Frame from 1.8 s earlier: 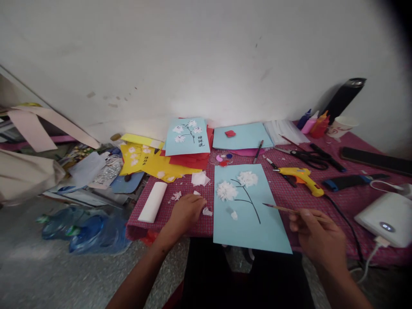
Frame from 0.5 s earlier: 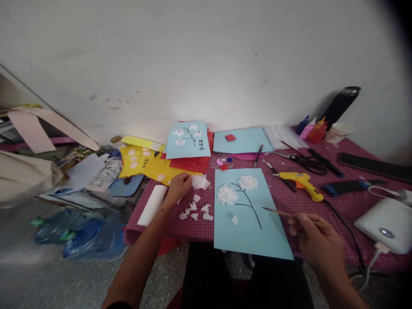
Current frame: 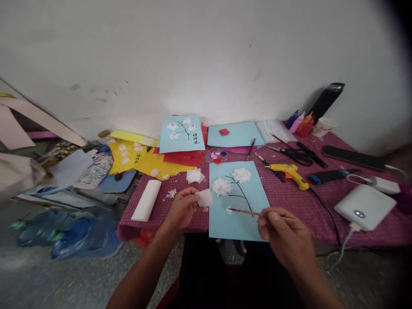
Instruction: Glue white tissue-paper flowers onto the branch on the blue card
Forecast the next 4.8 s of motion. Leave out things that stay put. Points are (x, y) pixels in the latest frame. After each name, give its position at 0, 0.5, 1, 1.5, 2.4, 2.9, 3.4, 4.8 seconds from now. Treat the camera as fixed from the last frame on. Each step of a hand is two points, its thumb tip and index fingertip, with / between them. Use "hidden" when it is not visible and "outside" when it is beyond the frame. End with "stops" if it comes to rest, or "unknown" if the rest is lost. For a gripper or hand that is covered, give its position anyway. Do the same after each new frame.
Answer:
wooden paintbrush: (260, 215) (248, 217) (248, 217) (248, 218) (248, 223) stops
white tissue-paper piece: (204, 198) (218, 214) (219, 217) (219, 218) (220, 221) stops
left hand: (200, 196)/(198, 195) (214, 212)/(213, 211) (215, 214)/(214, 212) (222, 220)/(220, 214) (222, 220)/(224, 218) (219, 222)/(221, 212) (215, 216)/(215, 214) (218, 220)/(214, 217)
right hand: (271, 215)/(266, 212) (254, 213)/(249, 215) (254, 211)/(249, 213) (254, 213)/(249, 214) (248, 226)/(246, 220) (249, 225)/(248, 220) (250, 226)/(249, 223) (252, 225)/(249, 225)

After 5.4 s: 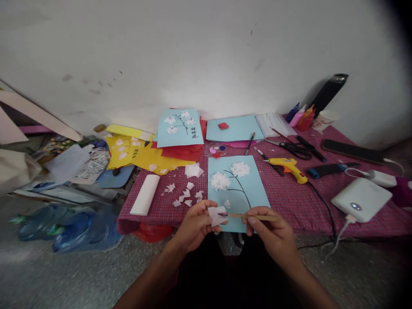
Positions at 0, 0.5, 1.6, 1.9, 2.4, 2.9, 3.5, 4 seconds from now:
wooden paintbrush: (248, 216) (247, 215) (245, 218) (245, 220) (245, 222) (249, 222) (245, 225) (256, 219)
white tissue-paper piece: (218, 216) (217, 216) (220, 221) (222, 223) (224, 225) (225, 227) (223, 228) (215, 223)
left hand: (218, 220)/(216, 207) (218, 216)/(220, 209) (222, 220)/(223, 219) (222, 220)/(224, 220) (224, 224)/(227, 224) (227, 228)/(230, 229) (224, 230)/(229, 232) (214, 223)/(219, 222)
right hand: (251, 217)/(248, 219) (250, 215)/(247, 215) (245, 221)/(244, 223) (243, 219)/(243, 222) (245, 221)/(245, 225) (245, 220)/(244, 224) (242, 223)/(240, 235) (255, 216)/(253, 224)

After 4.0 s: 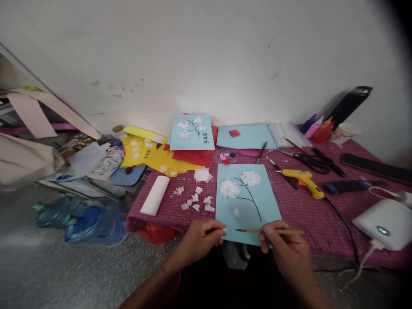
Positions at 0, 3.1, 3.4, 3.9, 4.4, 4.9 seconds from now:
wooden paintbrush: (268, 231) (293, 211) (286, 214) (273, 218) (262, 219) (263, 218)
white tissue-paper piece: hidden (203, 174) (200, 173) (222, 203) (229, 214) (231, 215)
left hand: (223, 230)/(228, 230) (198, 177)/(198, 179) (194, 169)/(192, 172) (221, 199)/(215, 200) (228, 209)/(223, 209) (230, 218)/(232, 211)
right hand: (267, 228)/(264, 236) (290, 208)/(288, 216) unknown

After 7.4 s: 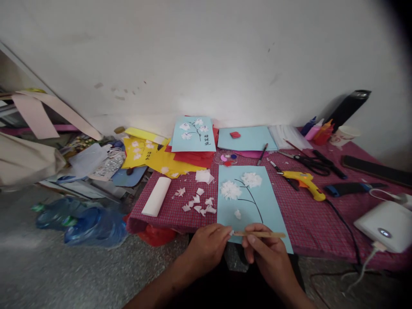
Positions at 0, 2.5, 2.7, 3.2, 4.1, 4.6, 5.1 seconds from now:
wooden paintbrush: (255, 234) hidden (291, 214) (290, 213) (290, 213) (290, 213) (308, 222)
left hand: (227, 238)/(235, 233) (202, 179)/(202, 181) (200, 177)/(202, 180) (199, 173)/(198, 176) (199, 177)/(202, 179) (199, 176)/(203, 174) (199, 181)/(197, 180)

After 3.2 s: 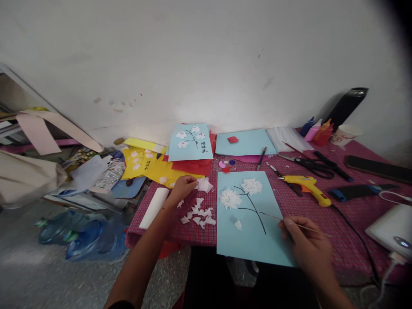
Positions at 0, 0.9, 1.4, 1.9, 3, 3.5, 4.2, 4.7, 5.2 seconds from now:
wooden paintbrush: (294, 223) (293, 223) (293, 223) (312, 234) (265, 241) (263, 245) stops
white tissue-paper piece: (203, 184) (204, 184) (203, 184) (199, 188) (228, 226) (227, 231) (227, 232) (228, 232) (229, 239)
left hand: (197, 182)/(197, 185) (197, 186)/(200, 188) (197, 185)/(201, 183) (195, 192)/(194, 191) (229, 236)/(229, 223) (229, 231)/(229, 227) (229, 240)/(230, 228) (229, 235)/(232, 228) (230, 236)/(233, 233)
right hand: (285, 220)/(284, 223) (286, 221)/(285, 223) (286, 221)/(285, 223) (300, 231)/(300, 227) (260, 242)/(257, 238) (257, 245)/(254, 241) (254, 247)/(251, 244) (255, 244)/(253, 242) (254, 243)/(252, 243)

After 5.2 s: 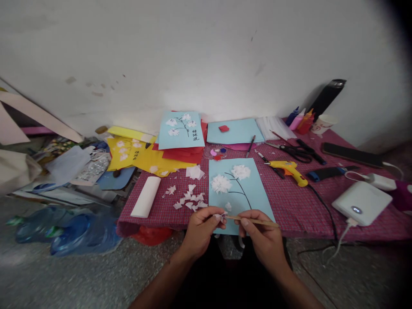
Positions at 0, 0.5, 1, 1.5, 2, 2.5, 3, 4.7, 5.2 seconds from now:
wooden paintbrush: (248, 220) (248, 220) (249, 222) (248, 221) (249, 228) (249, 227) (247, 228) (285, 200) (286, 200)
white tissue-paper piece: (220, 218) (221, 220) (225, 223) (224, 223) (227, 228) (227, 232) (226, 236) hidden hidden
left hand: (221, 215)/(224, 212) (223, 218)/(225, 215) (223, 219)/(228, 218) (223, 218)/(228, 218) (227, 225)/(231, 227) (228, 234)/(233, 236) (228, 238)/(232, 238) (198, 176)/(197, 169) (194, 172)/(195, 176)
right hand: (243, 219)/(241, 219) (243, 217)/(242, 217) (243, 221)/(242, 227) (244, 223)/(241, 221) (243, 227)/(239, 228) (240, 226)/(239, 234) (240, 231)/(239, 235) (276, 197)/(273, 203) (276, 198)/(273, 204)

